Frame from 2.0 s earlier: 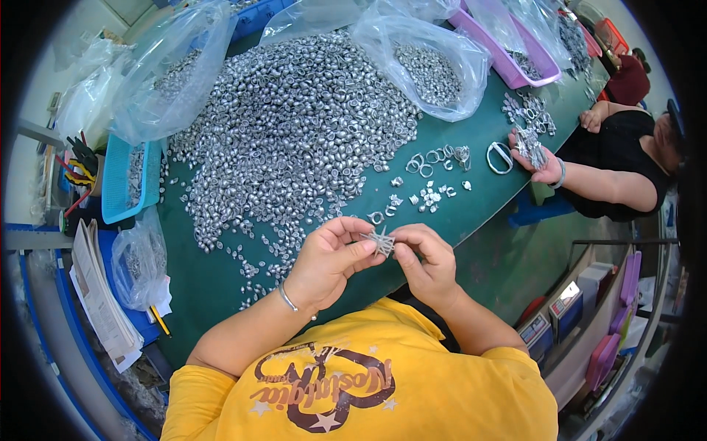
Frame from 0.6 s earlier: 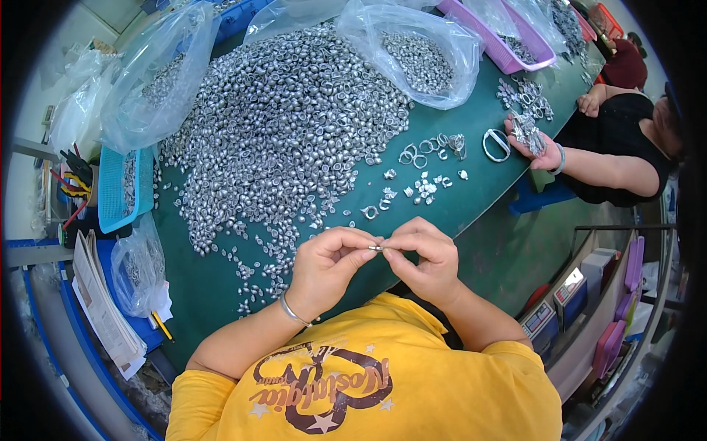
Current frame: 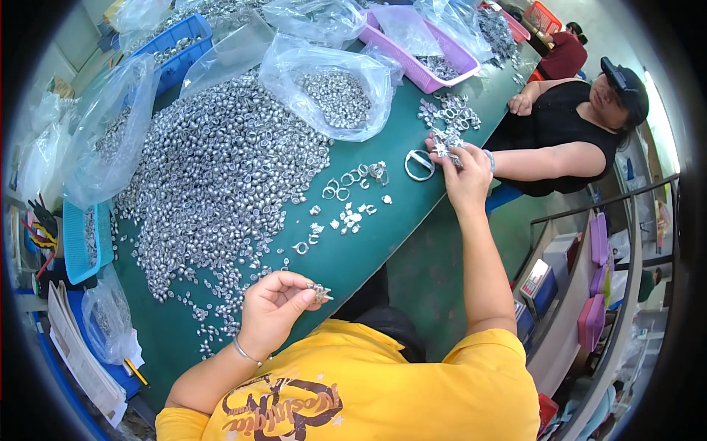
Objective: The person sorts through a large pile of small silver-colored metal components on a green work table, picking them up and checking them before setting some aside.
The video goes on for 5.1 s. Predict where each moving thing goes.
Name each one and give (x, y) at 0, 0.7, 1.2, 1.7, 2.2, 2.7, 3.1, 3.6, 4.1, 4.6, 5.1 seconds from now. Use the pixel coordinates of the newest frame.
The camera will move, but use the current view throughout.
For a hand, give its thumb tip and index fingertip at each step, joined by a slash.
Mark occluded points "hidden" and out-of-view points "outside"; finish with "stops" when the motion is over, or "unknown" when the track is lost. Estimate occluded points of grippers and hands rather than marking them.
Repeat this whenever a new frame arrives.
silver star-shaped metal piece: (319, 294) (308, 295) (285, 288) (283, 290) (283, 290) (284, 278) (295, 282) (292, 282) (294, 280) (301, 291) (295, 281)
silver star-shaped metal piece: (447, 153) (324, 266) (312, 276) (310, 279) (308, 281) (311, 273) (303, 285) (301, 282) (302, 280) (300, 275) (297, 270)
silver star-shaped metal piece: hidden hidden hidden hidden hidden hidden hidden (443, 146) (421, 153) (313, 274) (314, 276)
left hand: (308, 290)/(308, 285) (296, 277)/(310, 275) (302, 284)/(301, 267) (304, 288)/(298, 277) (304, 288)/(299, 282) (299, 283)/(294, 262) (301, 287)/(300, 266) (300, 288)/(300, 267) (301, 285)/(300, 264) (300, 279)/(305, 270) (304, 282)/(307, 273)
right hand: (445, 158)/(452, 151) (341, 254)/(337, 249) (323, 270)/(316, 257) (319, 276)/(315, 271) (319, 280)/(314, 274) (321, 275)/(315, 268) (413, 174)/(414, 167) (450, 151)/(454, 146) (430, 153)/(425, 140) (322, 270)/(317, 259) (326, 271)/(324, 266)

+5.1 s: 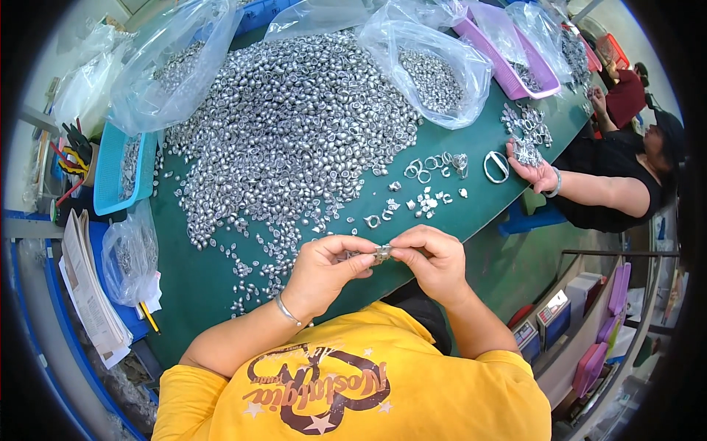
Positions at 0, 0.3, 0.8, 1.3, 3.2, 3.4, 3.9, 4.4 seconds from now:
silver star-shaped metal piece: (359, 254) (357, 247) (351, 243) (463, 172) hidden hidden hidden hidden
silver star-shaped metal piece: (364, 243) (364, 240) (352, 241) (463, 172) hidden hidden hidden hidden
silver star-shaped metal piece: (381, 254) (378, 256) (357, 238) (463, 172) hidden hidden hidden hidden
left hand: (368, 257)/(373, 248) (367, 260)/(366, 225) (351, 258)/(341, 204) (343, 255)/(329, 200) (281, 216)/(248, 179) (271, 218)/(240, 182) (269, 206)/(241, 172) unknown
right hand: (395, 251)/(396, 245) (392, 256)/(391, 249) (365, 250)/(365, 219) (469, 183)/(482, 164) (409, 7)/outside (337, 27)/(352, 18) (306, 245)/(290, 218) (330, 220)/(330, 203)

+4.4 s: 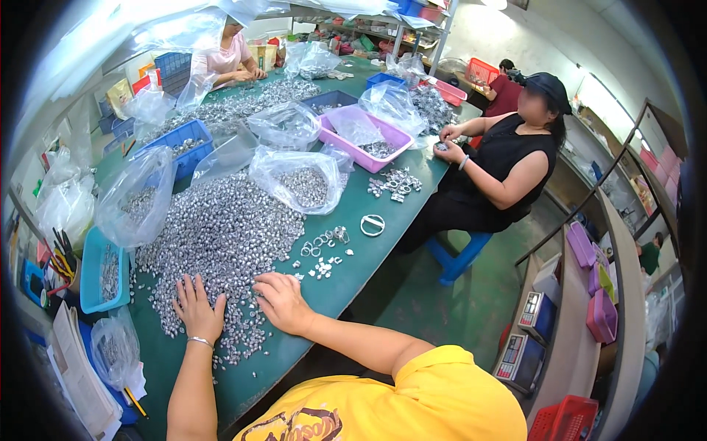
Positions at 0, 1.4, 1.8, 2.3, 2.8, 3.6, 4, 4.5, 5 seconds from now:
small oval silver shell: hidden hidden hidden hidden hidden (263, 313) (261, 330) (244, 340) (245, 340)
small oval silver shell: hidden hidden hidden hidden hidden hidden hidden (255, 295) (255, 323)
right hand: (262, 300)/(257, 287) (268, 308)/(252, 300) (269, 320)/(254, 317) (270, 311)/(266, 308) (262, 309)/(256, 306) (266, 312)/(260, 309) (266, 327)/(260, 322) (260, 294)/(256, 287) (260, 324)/(256, 313)

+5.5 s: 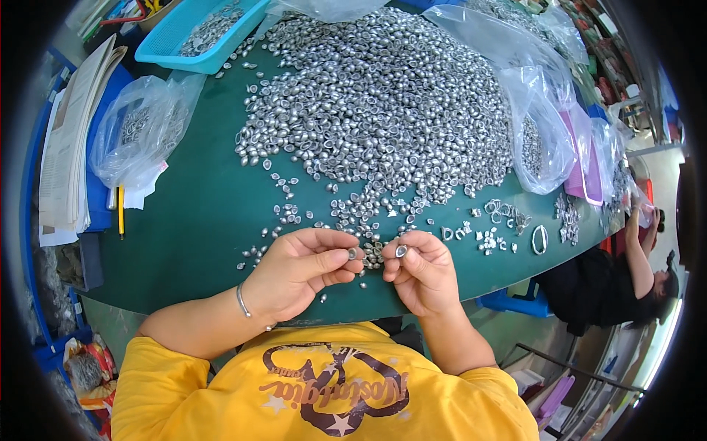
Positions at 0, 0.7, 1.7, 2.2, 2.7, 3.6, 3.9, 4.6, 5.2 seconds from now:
small oval silver shell: hidden (406, 216) (408, 236) hidden hidden hidden hidden hidden hidden
small oval silver shell: hidden hidden hidden hidden (387, 200) (384, 221) (399, 236) hidden hidden
small oval silver shell: hidden hidden hidden hidden hidden hidden hidden (353, 196) (352, 244)
left hand: (340, 252)/(352, 242) (330, 254)/(344, 249) (334, 255)/(345, 250) (322, 237)/(335, 233) (323, 233)/(335, 231) (326, 238)/(337, 236) (328, 242)/(338, 238) (310, 224)/(320, 219) (337, 234)/(351, 237)
right hand: (412, 253)/(404, 237) (410, 221)/(417, 215) (429, 233)/(418, 227) (383, 226)/(387, 221) (398, 203)/(394, 195) (387, 228)/(385, 217) (390, 244)/(386, 232) (366, 199)/(364, 194) (362, 247)/(360, 239)

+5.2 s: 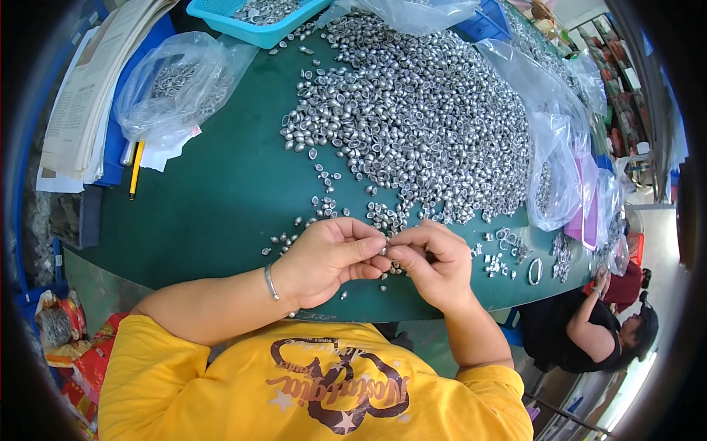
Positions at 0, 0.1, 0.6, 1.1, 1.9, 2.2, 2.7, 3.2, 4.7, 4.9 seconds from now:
left hand: (373, 236)/(384, 241) (373, 232)/(383, 238) (357, 209)/(377, 227) (334, 199)/(349, 186) outside outside (398, 141)/(418, 110) (399, 147)/(415, 116) (406, 156)/(418, 122) (410, 161)/(422, 131)
right hand: (394, 252)/(393, 244) (428, 236)/(425, 231) (377, 252)/(365, 234) (470, 267)/(467, 256) (438, 274)/(446, 265) (432, 273)/(441, 265) (431, 273)/(440, 266) (473, 291)/(484, 284) (538, 315)/(560, 315) (491, 293)/(500, 286)

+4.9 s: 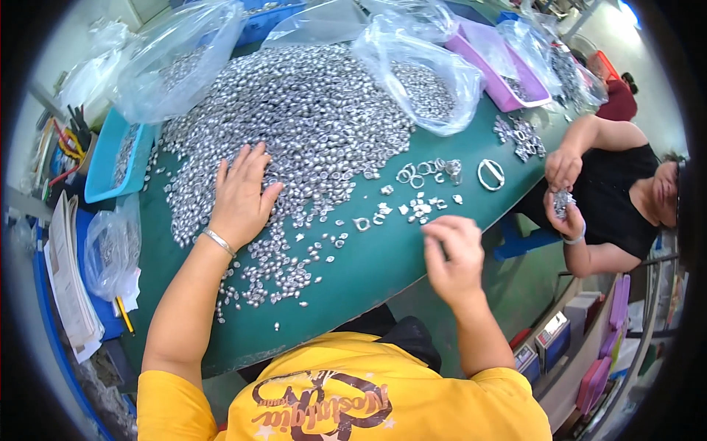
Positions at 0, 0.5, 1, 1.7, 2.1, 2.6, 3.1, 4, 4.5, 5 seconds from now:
left hand: (272, 186)/(264, 157) (237, 259)/(235, 224) (236, 265)/(234, 229) (240, 267)/(235, 232) (240, 262)/(239, 225) unknown
right hand: (437, 237)/(436, 226) (371, 236)/(369, 223) (369, 236)/(373, 226) (372, 229)/(375, 219) (398, 235)/(400, 228) (385, 220)/(383, 216) (376, 224)/(370, 226) (356, 232)/(354, 228) (381, 218)/(376, 215) (363, 221)/(356, 216)

